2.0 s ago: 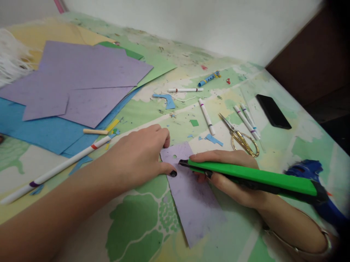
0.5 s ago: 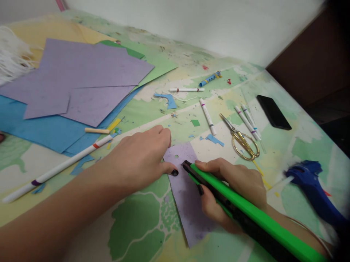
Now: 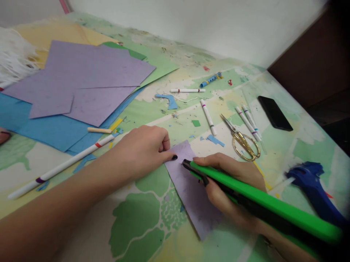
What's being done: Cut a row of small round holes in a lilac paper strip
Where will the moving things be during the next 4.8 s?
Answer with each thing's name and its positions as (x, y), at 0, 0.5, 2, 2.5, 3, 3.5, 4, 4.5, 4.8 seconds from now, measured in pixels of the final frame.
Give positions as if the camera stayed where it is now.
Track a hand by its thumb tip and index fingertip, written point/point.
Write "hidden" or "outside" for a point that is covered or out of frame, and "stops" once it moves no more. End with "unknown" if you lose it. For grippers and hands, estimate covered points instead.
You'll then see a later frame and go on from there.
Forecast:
small lilac paper strip: (195, 188) (192, 171) (194, 171) (188, 164) (189, 163) (189, 163) (188, 157) stops
green and black utility knife: (257, 200) (252, 172) (248, 164) (249, 168) (252, 172) (255, 175) (253, 173) (253, 173) (255, 176)
left hand: (173, 153)/(163, 155) (176, 152)/(157, 161) (172, 150)/(162, 153) (166, 157)/(161, 162) (167, 157)/(161, 161) (167, 159)/(162, 163) (177, 154)/(166, 161) stops
right hand: (208, 180)/(196, 167) (210, 174)/(194, 160) (211, 168)/(197, 155) (212, 173)/(197, 157) (212, 172)/(199, 160) (213, 173)/(200, 161) (214, 177)/(198, 162) (214, 174)/(200, 162) (215, 175)/(201, 164)

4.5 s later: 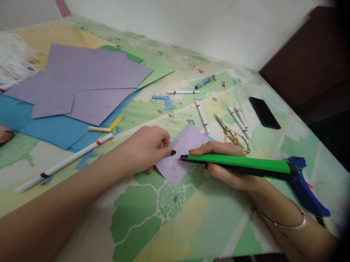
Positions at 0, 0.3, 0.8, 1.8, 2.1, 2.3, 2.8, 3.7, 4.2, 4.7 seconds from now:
small lilac paper strip: (183, 152) (182, 152) (179, 151) (177, 151) (177, 151) (177, 152) (177, 152) (177, 151) (177, 151) (177, 147)
green and black utility knife: (238, 164) (240, 166) (246, 174) (243, 168) (244, 167) (242, 165) (242, 171) (248, 182) (245, 170) (242, 160)
left hand: (172, 151)/(164, 155) (172, 151)/(164, 156) (171, 157)/(160, 164) (171, 160)/(168, 159) (172, 159)/(167, 159) (170, 160)/(168, 159) (172, 160)/(168, 159) (172, 159)/(167, 159) (159, 185)/(168, 163) (172, 188)/(169, 160)
right hand: (206, 167)/(193, 156) (207, 168)/(194, 158) (208, 170)/(194, 160) (208, 167)/(195, 156) (209, 167)/(196, 156) (208, 165)/(196, 153) (208, 169)/(192, 160) (208, 170)/(196, 161) (206, 166)/(199, 158) (209, 159)/(199, 150)

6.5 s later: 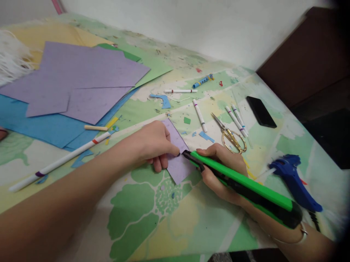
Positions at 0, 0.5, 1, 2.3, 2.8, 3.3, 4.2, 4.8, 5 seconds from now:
small lilac paper strip: (176, 148) (176, 148) (176, 147) (169, 160) (168, 162) (168, 162) (163, 163) (159, 175) (159, 175)
green and black utility knife: (239, 184) (242, 191) (244, 192) (232, 170) (233, 180) (236, 188) (244, 178) (228, 162) (228, 163)
left hand: (177, 156)/(170, 153) (176, 156)/(170, 154) (177, 156)/(170, 154) (172, 148)/(165, 140) (172, 149)/(166, 140) (171, 149)/(166, 139) (170, 147)/(155, 150) (173, 151)/(147, 158) (174, 150)/(150, 159)
right hand: (206, 167)/(201, 161) (203, 169)/(200, 163) (201, 171)/(201, 164) (202, 165)/(193, 152) (202, 167)/(195, 158) (200, 169)/(196, 162) (206, 163)/(201, 149) (200, 160)/(192, 148) (199, 162)/(191, 150)

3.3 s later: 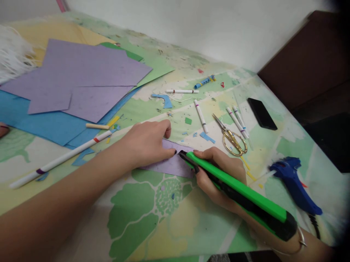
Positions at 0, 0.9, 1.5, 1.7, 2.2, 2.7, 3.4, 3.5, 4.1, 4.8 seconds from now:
small lilac paper strip: (168, 162) (164, 163) (160, 175) (160, 175) (160, 176) (159, 175) (160, 174) (160, 174) (159, 175) (167, 135)
green and black utility knife: (237, 189) (244, 180) (229, 163) (229, 164) (229, 167) (231, 175) (231, 185) (232, 185) (238, 184) (206, 166)
left hand: (172, 149)/(167, 139) (171, 147)/(156, 149) (174, 151)/(148, 158) (174, 150)/(151, 158) (175, 152)/(152, 157) (175, 151)/(152, 158) (176, 152)/(154, 158) (176, 152)/(155, 159) (174, 152)/(153, 159) (174, 114)/(176, 114)
right hand: (201, 170)/(197, 162) (207, 164)/(202, 150) (200, 161)/(193, 148) (200, 163)/(192, 150) (200, 163)/(192, 151) (200, 165)/(194, 156) (197, 169)/(196, 163) (198, 169)/(197, 164) (203, 165)/(199, 157) (212, 147)/(195, 137)

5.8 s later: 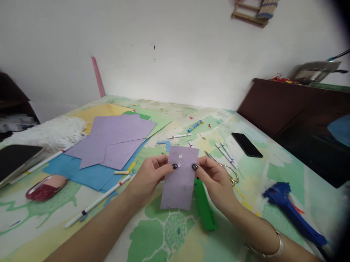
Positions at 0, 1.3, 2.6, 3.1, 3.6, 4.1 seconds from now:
small lilac paper strip: (179, 177) (179, 177) hidden (161, 176) (158, 177) (171, 183)
gold-handled scissors: (224, 168) (224, 168) (224, 168) (224, 168) (224, 168) (214, 160)
left hand: (183, 165)/(184, 162) (182, 167)/(173, 146) unknown
right hand: (194, 165)/(195, 171) (193, 164)/(195, 173) (181, 189)/(172, 167) (180, 191)/(172, 168) (182, 190)/(172, 167) (202, 165)/(206, 172)

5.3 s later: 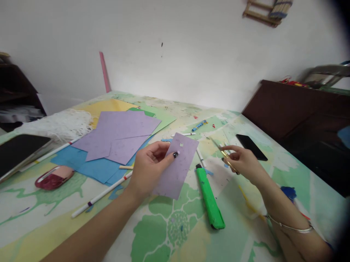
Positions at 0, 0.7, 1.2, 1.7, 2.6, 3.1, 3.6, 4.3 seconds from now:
small lilac paper strip: (176, 165) (179, 168) (180, 171) (182, 171) (176, 171) (176, 173) (176, 175) (178, 168)
gold-handled scissors: (225, 156) (201, 167) (203, 167) (203, 166) (204, 170) (204, 170) (203, 170) (213, 164)
right hand: (224, 159)/(221, 151) (201, 172)/(203, 163) (207, 167)/(206, 160) (210, 166)/(208, 160) (199, 175)/(200, 176) (200, 173)/(201, 172) (200, 173)/(201, 173) (203, 168)/(207, 166)

